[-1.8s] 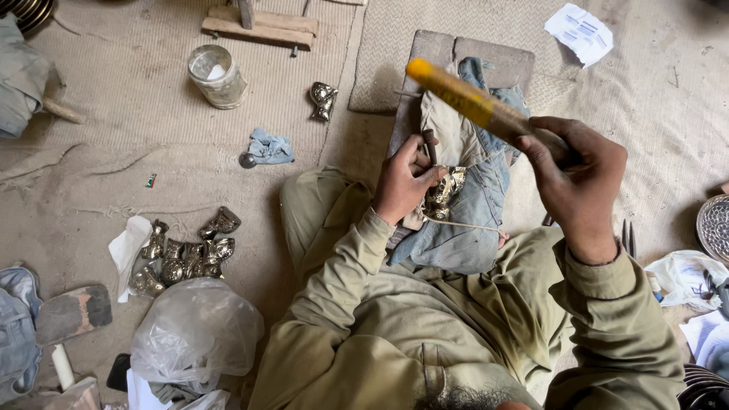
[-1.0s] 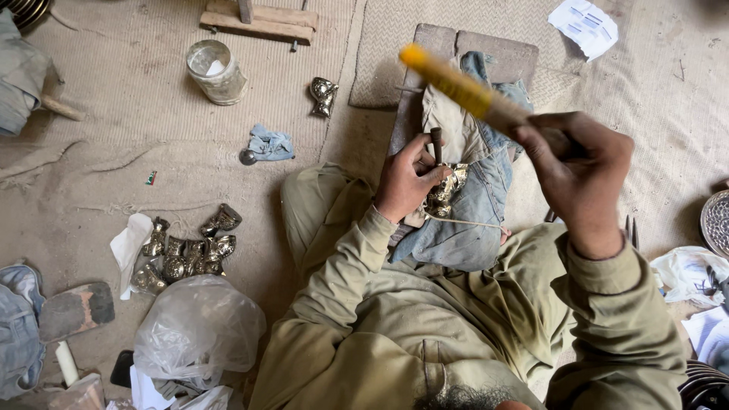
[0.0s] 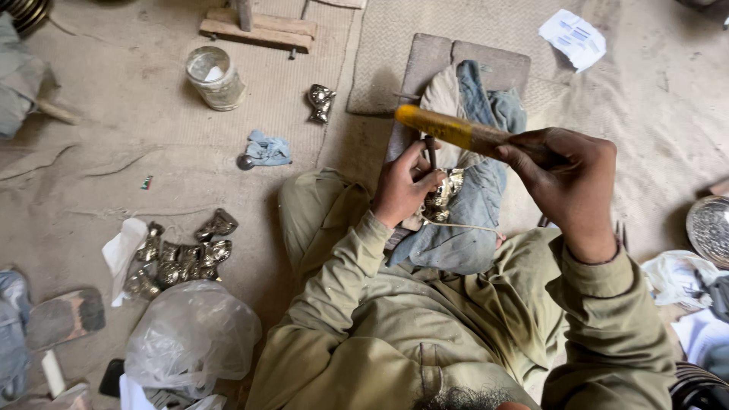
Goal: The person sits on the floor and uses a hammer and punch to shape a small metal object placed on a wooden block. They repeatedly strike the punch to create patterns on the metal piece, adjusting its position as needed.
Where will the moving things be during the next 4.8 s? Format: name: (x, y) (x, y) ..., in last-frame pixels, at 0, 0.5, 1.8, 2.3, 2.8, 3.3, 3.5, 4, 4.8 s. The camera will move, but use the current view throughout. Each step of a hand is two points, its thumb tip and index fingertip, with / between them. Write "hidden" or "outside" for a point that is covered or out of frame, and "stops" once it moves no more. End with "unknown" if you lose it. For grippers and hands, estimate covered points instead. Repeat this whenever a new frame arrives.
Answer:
yellow-tipped wooden hammer stick: (473, 137) (465, 114) (696, 321) (674, 404) (640, 136) (486, 125) (497, 102) (482, 131) (481, 130)
dark metal punch: (432, 154) (427, 152) (343, 150) (343, 153) (399, 174) (443, 159) stops
left hand: (442, 174)/(437, 147) (439, 172)/(435, 144) (355, 154)/(345, 143) (358, 157)/(345, 145) (414, 187)/(402, 168) (456, 176)/(448, 152) (457, 173)/(445, 146) stops
right hand: (499, 151)/(510, 142) (503, 138)/(517, 134) (638, 325)/(644, 310) (700, 397)/(699, 370) (581, 184)/(591, 173) (522, 136)/(522, 116) (521, 125)/(533, 113) (532, 129)/(523, 126) (520, 129)/(517, 119)

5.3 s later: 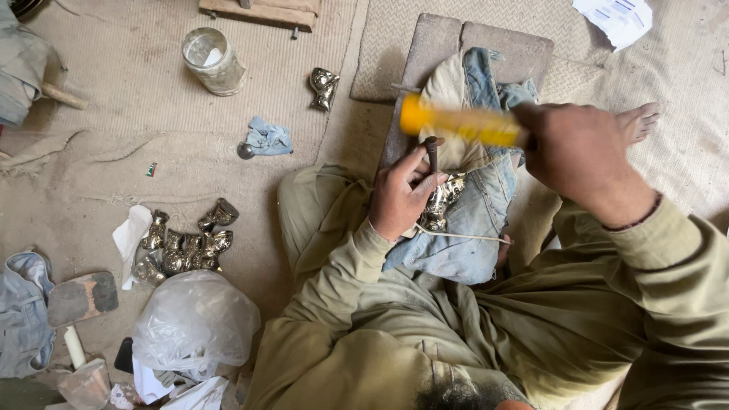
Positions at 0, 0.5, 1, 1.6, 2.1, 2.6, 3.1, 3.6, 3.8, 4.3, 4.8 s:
yellow-tipped wooden hammer stick: (473, 124) (479, 119) (495, 97) (534, 113) (471, 127) (464, 132) (466, 122) (464, 135) (501, 89) (568, 197) (555, 176)
dark metal punch: (433, 157) (432, 156) (442, 156) (431, 159) (431, 159) (431, 158) (431, 157) (430, 160) (429, 157) (465, 163) (474, 162)
left hand: (444, 177)/(438, 142) (445, 177)/(432, 150) (450, 179)/(444, 148) (447, 181)/(432, 149) (444, 178)/(430, 150) (444, 178)/(435, 149) (444, 178)/(436, 149) (441, 180)/(440, 144) (441, 182)/(432, 151) (459, 184)/(467, 155) (457, 189)/(476, 153)
right hand: (521, 128)/(509, 118) (520, 121)/(521, 109) (525, 139)/(520, 130) (488, 149)/(504, 143) (523, 126)/(525, 127) (517, 138)/(510, 134) (515, 124)/(511, 118) (520, 145)/(516, 140) (528, 127)/(537, 120) (496, 187)/(506, 187) (517, 202)/(530, 195)

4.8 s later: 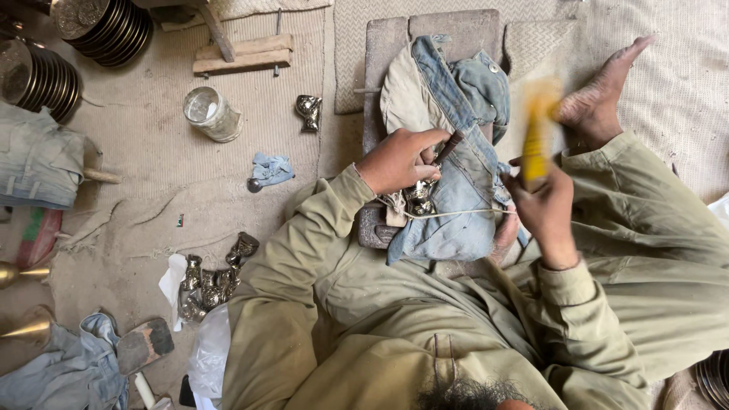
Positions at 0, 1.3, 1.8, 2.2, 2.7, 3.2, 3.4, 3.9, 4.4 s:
yellow-tipped wooden hammer stick: (535, 142) (504, 159) (531, 150) (557, 148) (518, 154) (512, 159) (498, 163) (518, 155) (504, 161)
right hand: (505, 177)/(517, 167) (502, 195)/(513, 179) (503, 190)/(511, 183) (512, 181)/(522, 174) (502, 189)/(516, 176) (501, 186)/(513, 173) (512, 189)/(520, 183) (508, 190)/(522, 175) (519, 189)/(524, 174)

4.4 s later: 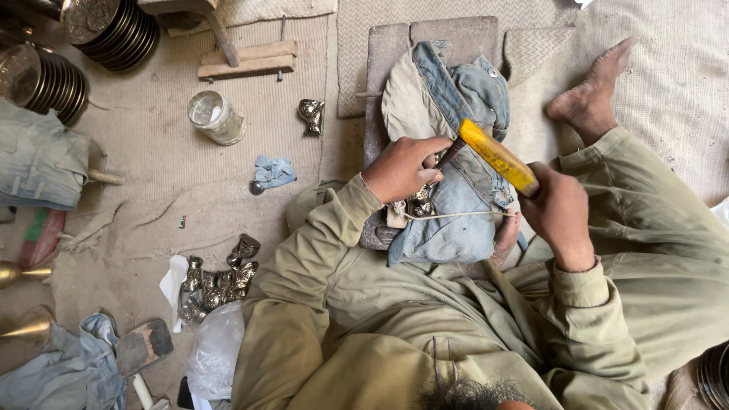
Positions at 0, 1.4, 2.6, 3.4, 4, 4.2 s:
yellow-tipped wooden hammer stick: (501, 159) (543, 135) (560, 110) (566, 108) (538, 104) (531, 98)
right hand: (516, 188)/(521, 173) (542, 168)/(549, 156) (542, 150)/(560, 139) (556, 150)/(569, 131) (547, 137)/(557, 129) (499, 132)/(514, 123)

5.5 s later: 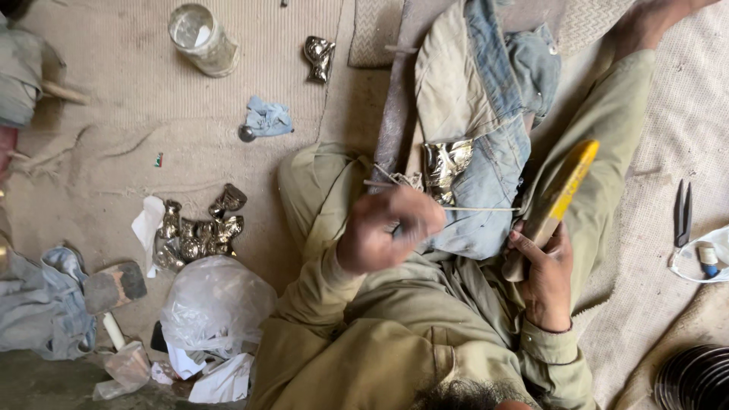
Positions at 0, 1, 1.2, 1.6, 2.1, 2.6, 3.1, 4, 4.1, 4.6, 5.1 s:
yellow-tipped wooden hammer stick: (551, 208) (568, 188) (561, 185) (568, 182) (551, 176) (543, 169) (586, 178) (544, 166) (572, 168) (539, 167) (575, 182)
dark metal punch: (401, 228) (502, 152) (505, 154) (505, 156) (502, 152) (500, 147) (498, 147) (495, 136) stops
left hand: (439, 227)/(436, 222) (481, 166)/(518, 140) (488, 168)/(526, 142) (487, 168)/(522, 143) (485, 166)/(518, 142) (482, 165)/(512, 140) (479, 163)/(513, 134) (473, 158)/(499, 127) (482, 159)/(515, 124) (473, 156)/(501, 127) (475, 158)/(510, 124)
right hand: (513, 230)/(532, 211) (534, 232)/(561, 210) (537, 234)/(562, 210) (550, 228)/(575, 205) (531, 227)/(564, 202) (530, 226)/(560, 200) (559, 224)/(585, 201) (533, 221)/(563, 193) (551, 218)/(577, 194) (529, 228)/(560, 198) (554, 227)/(581, 203)

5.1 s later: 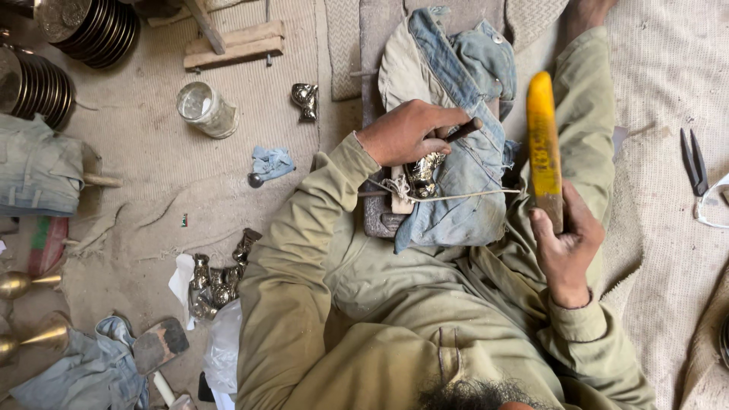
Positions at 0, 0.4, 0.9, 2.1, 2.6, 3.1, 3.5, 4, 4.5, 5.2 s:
yellow-tipped wooden hammer stick: (544, 151) (553, 152) (536, 164) (513, 107) (457, 104) (406, 131) (398, 133) (390, 122) (381, 126) (393, 132)
dark metal punch: (461, 132) (463, 129) (387, 140) (388, 139) (391, 139) (395, 134) (397, 133) (395, 128) (398, 128) (398, 133)
left hand: (451, 153)/(473, 116) (449, 149)/(472, 112) (396, 145)/(394, 124) (406, 148)/(398, 137) (412, 142)/(395, 125) (415, 137)/(399, 135) (418, 139)/(401, 132) (416, 143)/(401, 118) (420, 143)/(406, 127) (417, 146)/(405, 128)
right hand: (537, 199)/(557, 170) (541, 200)/(555, 176) (510, 213)/(528, 192) (482, 163)/(487, 147) (493, 160)/(505, 116) (449, 159)/(445, 123) (432, 156)/(432, 119) (427, 156)/(426, 122) (418, 156)/(422, 126) (428, 162)/(432, 133)

